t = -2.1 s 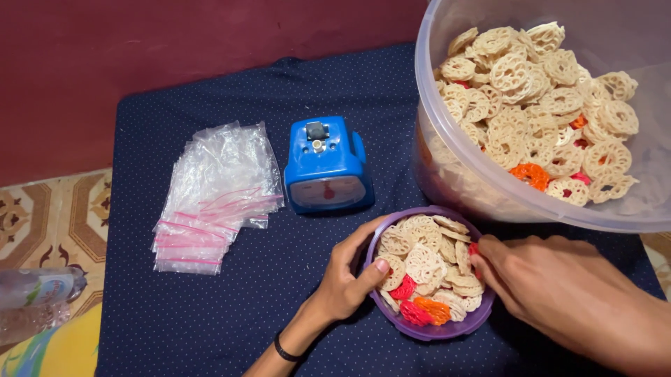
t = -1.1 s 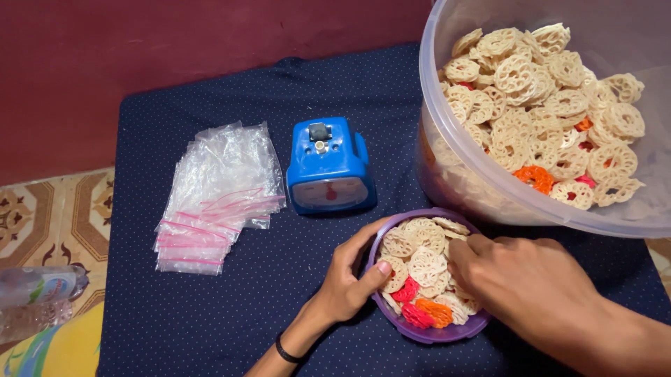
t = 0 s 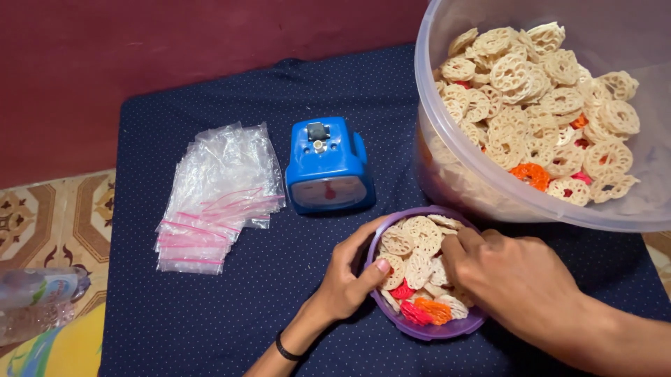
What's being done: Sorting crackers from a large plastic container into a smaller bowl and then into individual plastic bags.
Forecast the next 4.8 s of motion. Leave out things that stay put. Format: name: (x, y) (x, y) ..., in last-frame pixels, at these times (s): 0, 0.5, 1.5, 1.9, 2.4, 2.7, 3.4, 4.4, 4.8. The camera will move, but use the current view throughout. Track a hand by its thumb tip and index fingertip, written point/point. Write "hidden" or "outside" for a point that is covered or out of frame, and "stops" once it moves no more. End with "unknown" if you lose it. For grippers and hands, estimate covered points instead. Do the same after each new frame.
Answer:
small purple bowl: (430, 273) (429, 274) (428, 273) (430, 272) (429, 272) (429, 273) (431, 270) (426, 289) (428, 271)
clear zip bag with pink seal: hidden hidden hidden hidden hidden hidden hidden (331, 278) (293, 245)
cream wheel cracker: hidden hidden hidden (427, 289) (429, 313) hidden hidden hidden hidden
left hand: (388, 262)/(396, 218) (386, 265)/(395, 219) (387, 261)/(396, 218) (387, 261)/(396, 217) (387, 261)/(396, 217) (385, 261)/(395, 218) (364, 246)/(383, 217) (318, 287)/(320, 275) (252, 231)/(259, 226)
right hand: (464, 263)/(464, 255) (455, 265)/(467, 258) (425, 289)/(429, 288) (435, 248)/(433, 294) (404, 242)/(399, 276) (434, 322)/(427, 311) (444, 331)/(445, 320) (459, 335)/(435, 302) (449, 345)/(474, 325)

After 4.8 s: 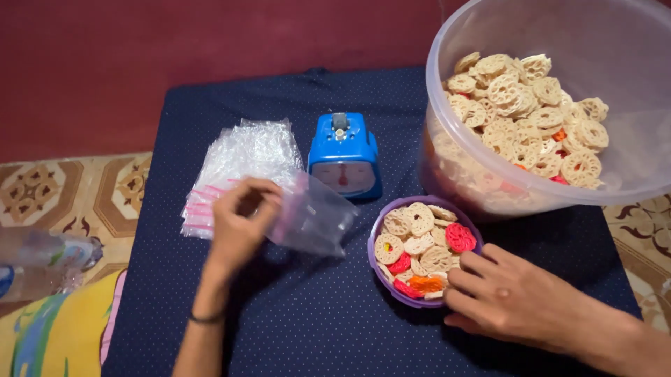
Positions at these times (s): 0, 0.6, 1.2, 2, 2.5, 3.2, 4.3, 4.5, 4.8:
small purple bowl: (426, 251) (425, 253) (377, 183) (347, 90) (348, 92) (347, 91) (437, 251) (436, 249) (431, 246)
clear zip bag with pink seal: (310, 216) (233, 163) (249, 163) stops
left hand: (276, 200)/(283, 196) (193, 178)/(183, 169) (241, 191)/(237, 178) (258, 187)/(252, 178) (255, 186)/(252, 182) (237, 198)/(248, 178) (261, 201)/(260, 184) (263, 197)/(262, 188) (239, 187)/(240, 178)
right hand: (439, 316)/(462, 300) (448, 300)/(448, 298) (406, 253)/(408, 246) (348, 139)/(374, 117) (340, 143)/(366, 126) (346, 141)/(365, 130) (456, 307)/(457, 308) (456, 306)/(453, 301) (436, 311)/(451, 293)

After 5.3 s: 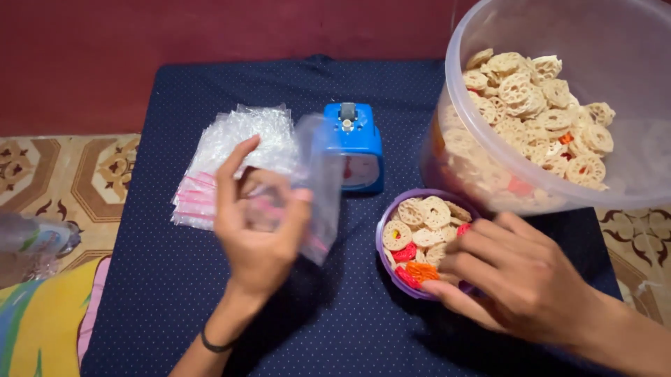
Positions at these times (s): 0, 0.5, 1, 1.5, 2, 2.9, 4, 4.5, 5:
clear zip bag with pink seal: (312, 191) (363, 205) (384, 227) (403, 232) (387, 221) (399, 229) (385, 227) (388, 224) (388, 218)
left hand: (299, 190)/(259, 144) (375, 257)/(366, 201) (402, 303)/(394, 214) (345, 201)/(332, 187) (351, 204)/(320, 209) (336, 195)/(343, 193) (326, 191)/(327, 192) (329, 193)/(327, 191) (351, 231)/(340, 192)
right hand: (421, 287)/(446, 270) (393, 231)/(382, 210) (411, 234)/(397, 244) (422, 212)/(403, 212) (433, 239)/(424, 226) (444, 255)/(429, 211) (417, 268)/(410, 194) (426, 263)/(421, 192) (425, 260)/(420, 193)

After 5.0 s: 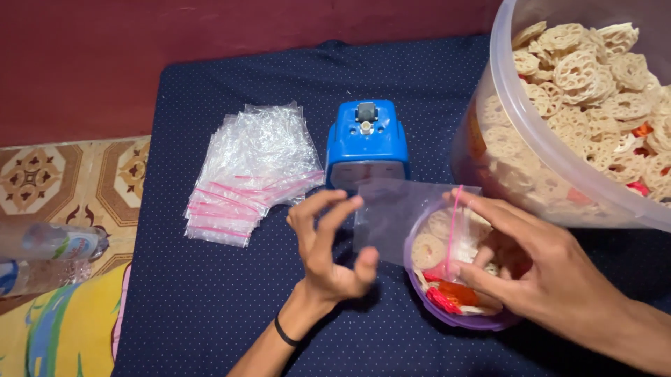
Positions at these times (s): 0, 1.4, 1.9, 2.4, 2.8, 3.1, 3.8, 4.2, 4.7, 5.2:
clear zip bag with pink seal: (415, 227) (399, 269) stops
white wheel cracker: hidden (461, 259) (426, 269) hidden hidden hidden hidden hidden hidden hidden
cream ring cracker: (428, 250) (428, 250) hidden hidden hidden hidden hidden hidden (411, 277) hidden
left hand: (373, 251)/(359, 203) (425, 297)/(410, 228) (424, 291)/(411, 228) stops
right hand: (459, 276)/(453, 199) (467, 275)/(475, 263) (467, 293)/(435, 279) (456, 284)/(446, 263) (456, 277)/(438, 254) (437, 273)/(429, 253) (428, 272)/(436, 258) (460, 273)/(456, 258) (458, 305)/(425, 285) (467, 265)/(451, 233)

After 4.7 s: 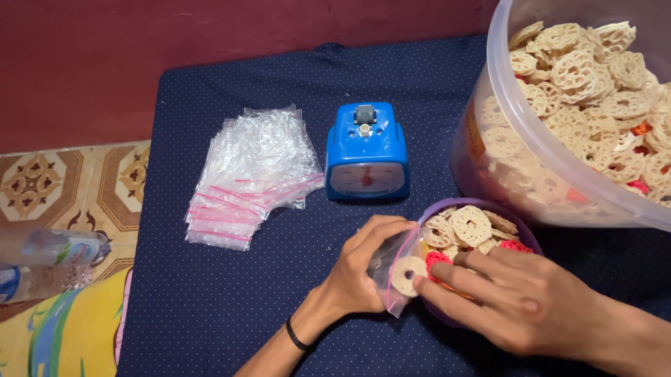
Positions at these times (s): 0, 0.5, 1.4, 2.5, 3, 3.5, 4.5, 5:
cream wheel cracker: hidden hidden hidden (434, 248) (401, 263) hidden hidden hidden
right hand: (456, 302)/(423, 284) (464, 263)/(448, 231) (448, 248)/(438, 221) (457, 261)/(445, 244) (456, 289)/(427, 270) (463, 259)/(454, 241) (458, 274)/(427, 245) (467, 275)/(443, 254)

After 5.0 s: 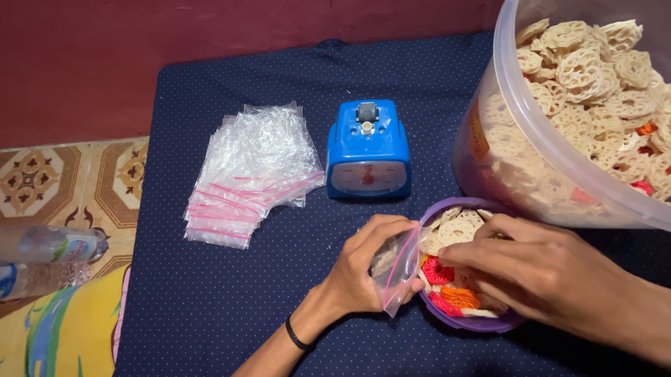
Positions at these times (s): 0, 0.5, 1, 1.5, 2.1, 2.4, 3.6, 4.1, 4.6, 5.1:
cream wheel cracker: (434, 247) (418, 275) (400, 261) hidden hidden hidden hidden hidden hidden hidden
cream wheel cracker: hidden hidden hidden hidden hidden (429, 244) (412, 271) (411, 270) (389, 261) hidden
right hand: (469, 275)/(444, 253) (458, 302)/(424, 285) (458, 297)/(426, 278) (469, 266)/(455, 241) (450, 261)/(438, 241) (444, 260)/(428, 234) (461, 287)/(426, 269) (454, 289)/(426, 271) (432, 299)/(422, 274) (473, 264)/(455, 235)

